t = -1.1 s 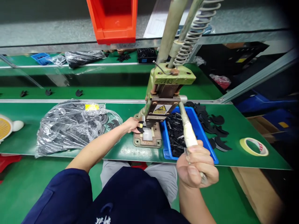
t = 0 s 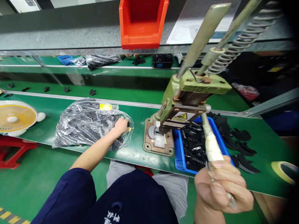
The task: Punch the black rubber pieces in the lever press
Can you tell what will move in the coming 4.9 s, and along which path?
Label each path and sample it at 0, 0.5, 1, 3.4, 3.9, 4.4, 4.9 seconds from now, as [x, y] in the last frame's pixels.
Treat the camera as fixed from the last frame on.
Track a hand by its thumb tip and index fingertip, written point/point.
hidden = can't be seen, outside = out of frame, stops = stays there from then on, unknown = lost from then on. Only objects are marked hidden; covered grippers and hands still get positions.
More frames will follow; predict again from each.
press lever with tape-wrapped handle: [213, 148] [206, 147] [201, 146] [191, 142] [206, 145] [285, 127] [285, 127]
black crescent rubber piece: hidden hidden [138, 133] [155, 133] [155, 132] [154, 133] [160, 159]
left hand: [129, 129]/[127, 124] [128, 126]/[132, 119] [138, 137]/[136, 131] [154, 132]/[151, 129] [158, 133]/[153, 128] [154, 137]/[151, 131] [157, 156]/[160, 152]
right hand: [211, 181]/[217, 188] [211, 179]/[215, 188] [212, 180]/[215, 188] [207, 181]/[211, 185] [228, 188]/[227, 190] [213, 144]/[234, 131] [163, 158]/[158, 159]

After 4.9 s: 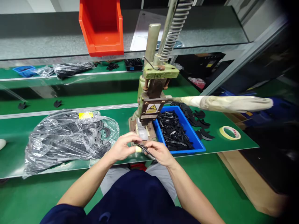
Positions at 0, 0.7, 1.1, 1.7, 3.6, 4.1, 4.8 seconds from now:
black crescent rubber piece: [144, 150] [151, 158] [153, 158] [149, 155] [77, 102] [85, 101] [85, 101]
small black plastic strip: hidden hidden hidden hidden hidden [156, 136] [150, 149]
left hand: [140, 148]/[142, 144] [140, 155]/[145, 156] [144, 158]/[150, 156] [145, 162]/[147, 154] [83, 101]/[83, 99] [140, 139]/[144, 133] [143, 150]/[148, 148]
right hand: [146, 149]/[143, 151] [150, 156]/[143, 154] [149, 157]/[144, 156] [148, 154]/[143, 159] unknown

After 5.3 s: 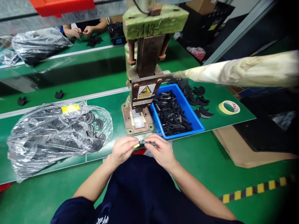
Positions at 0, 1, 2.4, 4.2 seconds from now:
press lever with tape-wrapped handle: [238, 72] [238, 72] [179, 112] [176, 113]
small black plastic strip: [143, 142] [140, 131] [132, 115] hidden
left hand: [135, 145]/[141, 143] [135, 131]/[136, 132] [130, 121]/[136, 117] [128, 119]/[121, 118]
right hand: [145, 145]/[144, 142] [150, 135]/[144, 139] [178, 145]/[179, 149] [181, 144]/[181, 148]

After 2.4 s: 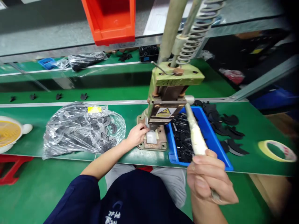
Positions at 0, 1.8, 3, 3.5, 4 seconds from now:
black crescent rubber piece: hidden [141, 129] [149, 133] [147, 133] [139, 131]
left hand: [143, 133]/[149, 131] [141, 131]/[135, 128] [146, 130]/[143, 128] [147, 130]/[143, 127] [108, 125]/[106, 122]
right hand: [191, 176]/[192, 181] [195, 176]/[194, 180] [195, 178]/[196, 182] [195, 177]/[195, 180] [196, 179]/[200, 181]

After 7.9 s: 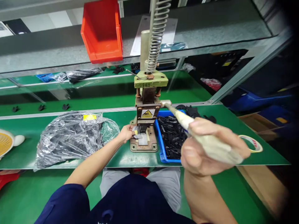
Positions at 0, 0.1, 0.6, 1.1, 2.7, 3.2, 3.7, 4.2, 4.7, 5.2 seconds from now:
press lever with tape-wrapped handle: [196, 131] [204, 123] [220, 114] stops
black crescent rubber piece: hidden [137, 133] [135, 141] [135, 156] hidden [84, 106] [82, 104] stops
small black plastic strip: hidden hidden hidden hidden hidden hidden hidden [171, 140] [149, 154] [145, 155]
right hand: [188, 147]/[226, 133] [189, 136]/[240, 110] [147, 141]/[143, 136] [137, 154]/[135, 154] unknown

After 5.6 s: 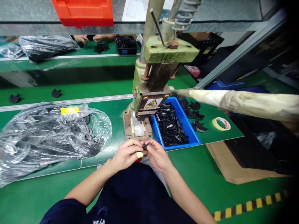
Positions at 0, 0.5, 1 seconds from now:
small black plastic strip: [145, 147] [145, 152] [133, 123]
left hand: [141, 152]/[143, 151] [139, 152]/[144, 151] [130, 124]/[132, 125]
right hand: [147, 147]/[145, 145] [145, 150]/[143, 148] [158, 145]/[157, 149]

